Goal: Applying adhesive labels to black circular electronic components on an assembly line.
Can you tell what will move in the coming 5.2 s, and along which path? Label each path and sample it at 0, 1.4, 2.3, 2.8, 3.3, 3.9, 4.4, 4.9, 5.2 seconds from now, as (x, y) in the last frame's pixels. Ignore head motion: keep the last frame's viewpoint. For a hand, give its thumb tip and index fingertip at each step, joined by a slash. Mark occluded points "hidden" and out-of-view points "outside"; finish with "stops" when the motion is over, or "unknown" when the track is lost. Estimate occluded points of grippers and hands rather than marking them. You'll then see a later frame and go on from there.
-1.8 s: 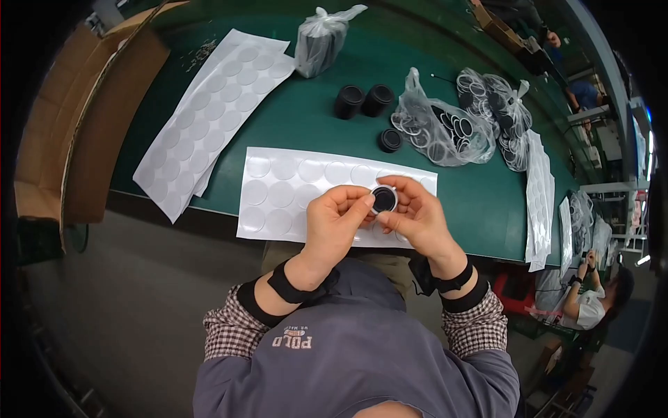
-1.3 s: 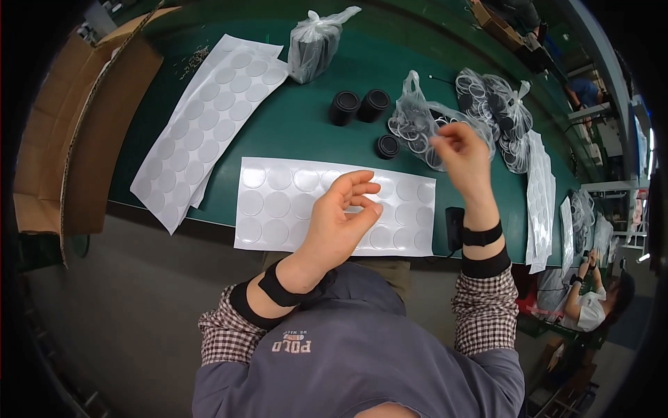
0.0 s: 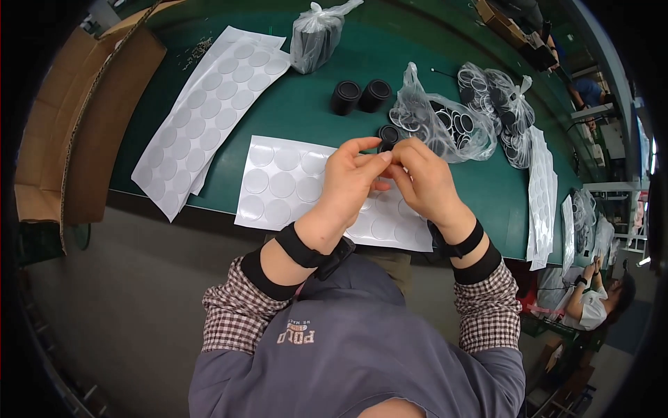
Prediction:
black circular component: (387, 153) (371, 238) (366, 240) (372, 228) (370, 204) (372, 212) stops
white adhesive ring: hidden (382, 225) (379, 224) (395, 220) (393, 236) (372, 214) stops
left hand: (385, 155)/(379, 143) (362, 241)/(371, 233) (362, 245)/(371, 237) (365, 229)/(370, 226) (364, 202)/(369, 196) (359, 193)/(374, 200) (361, 196)/(373, 202) stops
right hand: (394, 164)/(397, 160) (391, 219)/(395, 213) (392, 225)/(397, 221) (412, 219)/(414, 220) (414, 228)/(412, 231) (390, 208)/(392, 213) (388, 204)/(391, 210) stops

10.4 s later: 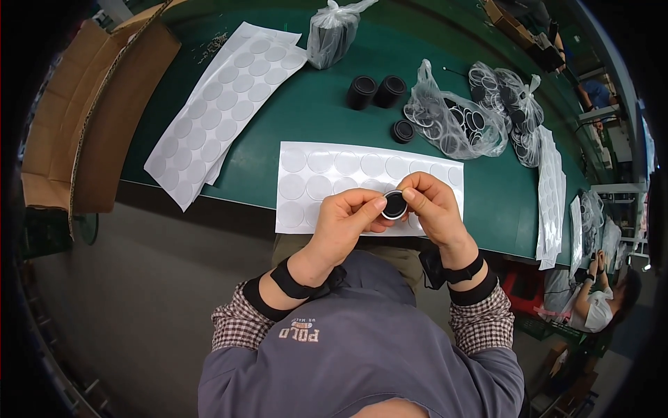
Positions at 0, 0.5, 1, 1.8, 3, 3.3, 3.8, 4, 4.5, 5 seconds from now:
black circular component: (394, 205) (389, 197) (387, 191) (392, 191) (459, 114) stops
black circular component: (403, 130) (403, 130) (403, 130) (403, 130) (400, 130) (403, 134) (407, 136) (393, 150) (400, 156) (381, 173)
white adhesive ring: (394, 205) (389, 197) (387, 191) (392, 191) (459, 114) stops
left hand: (379, 199)/(386, 202) (375, 198)/(383, 200) (377, 201)/(381, 188) (379, 200)/(379, 184) (394, 177)/(377, 134) (406, 172)/(381, 126) (403, 151)/(385, 128) (389, 145)/(385, 139) (397, 161)/(397, 158) (376, 168)/(376, 170)
right hand: (406, 190)/(401, 193) (405, 192)/(400, 183) (397, 202)/(395, 180) (390, 205)/(389, 178) (414, 136)/(421, 129) (405, 134)/(410, 133) (415, 134)/(418, 133) (404, 155)/(408, 153) (408, 164)/(411, 166) (417, 169)/(419, 168)

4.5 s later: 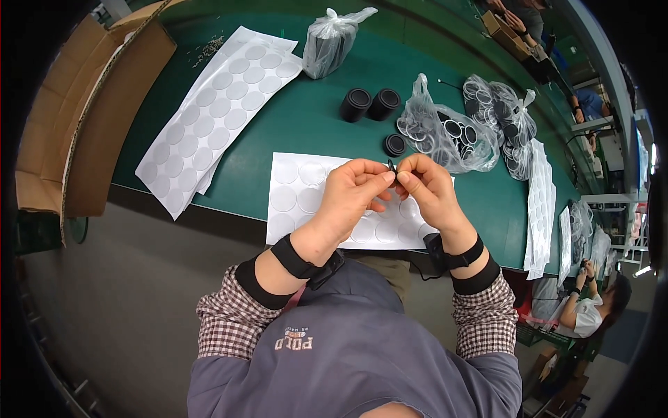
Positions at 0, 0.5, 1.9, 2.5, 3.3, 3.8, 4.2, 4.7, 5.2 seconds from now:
black circular component: (392, 170) (373, 187) (383, 238) (385, 236) (387, 212) (384, 213) (382, 212) (378, 214) (376, 215)
white adhesive ring: hidden (389, 206) (389, 206) (388, 209) (388, 220) (384, 214) (382, 214) (379, 215) (376, 215)
left hand: (389, 175)/(389, 172) (368, 182)/(368, 183) (379, 239)/(379, 236) (379, 236)/(380, 231) (381, 207)/(390, 204) (367, 196)/(385, 201) (371, 200)/(384, 203) (372, 206)/(382, 204) (370, 207)/(381, 203)
right hand: (400, 178)/(402, 180) (408, 181)/(411, 181) (401, 202)/(404, 201) (404, 209)/(407, 207) (407, 212)/(407, 216) (402, 205)/(402, 210) (399, 205)/(399, 210) (393, 207)/(395, 211) (391, 208)/(391, 210)

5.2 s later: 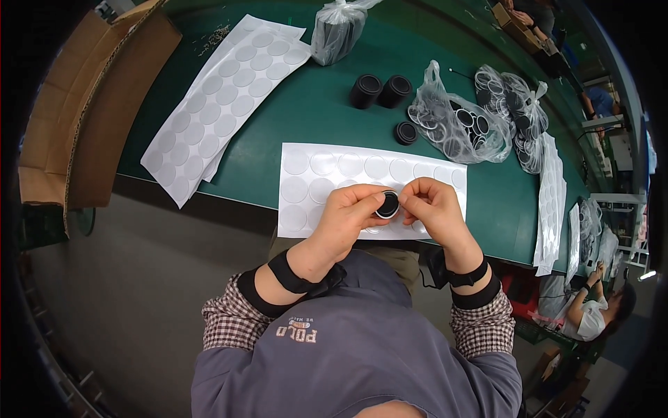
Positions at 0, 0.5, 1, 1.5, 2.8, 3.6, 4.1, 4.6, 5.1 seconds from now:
black circular component: (386, 204) (384, 209) (388, 210) (391, 209) (387, 211) (394, 195) (393, 190) (394, 188) (463, 138)
white adhesive ring: (386, 205) (384, 209) (388, 210) (391, 209) (387, 212) (394, 195) (393, 190) (394, 188) (463, 138)
left hand: (380, 196)/(391, 193) (388, 203)/(393, 196) (395, 204)/(399, 195) (387, 199)/(390, 195) (381, 197)/(385, 201) (379, 198)/(384, 190) (384, 205)/(381, 184) (387, 207)/(383, 181) (402, 203)/(392, 165)
right hand: (402, 197)/(402, 200) (404, 205)/(403, 203) (399, 198)/(395, 205) (398, 193)/(396, 202) (402, 202)/(397, 206) (412, 195)/(405, 183) (397, 205)/(398, 175) (397, 206)/(394, 176) (463, 155)/(466, 134)

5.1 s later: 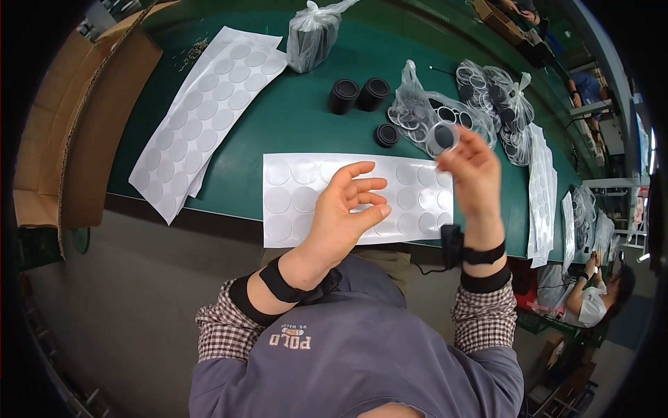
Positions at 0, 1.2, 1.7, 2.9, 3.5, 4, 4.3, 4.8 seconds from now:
black circular component: (387, 134) (387, 136) (379, 149) (381, 178) (369, 194) (384, 212) stops
left hand: (384, 207)/(372, 169) (394, 172)/(364, 136) (370, 151)/(375, 152) (371, 178)/(378, 180) (367, 199)/(366, 193) (379, 214)/(374, 212) stops
right hand: (444, 154)/(446, 132) (391, 137)/(394, 137) (406, 147)/(406, 141) (456, 117)/(460, 112) (405, 175)/(406, 170) (396, 167)/(398, 164) stops

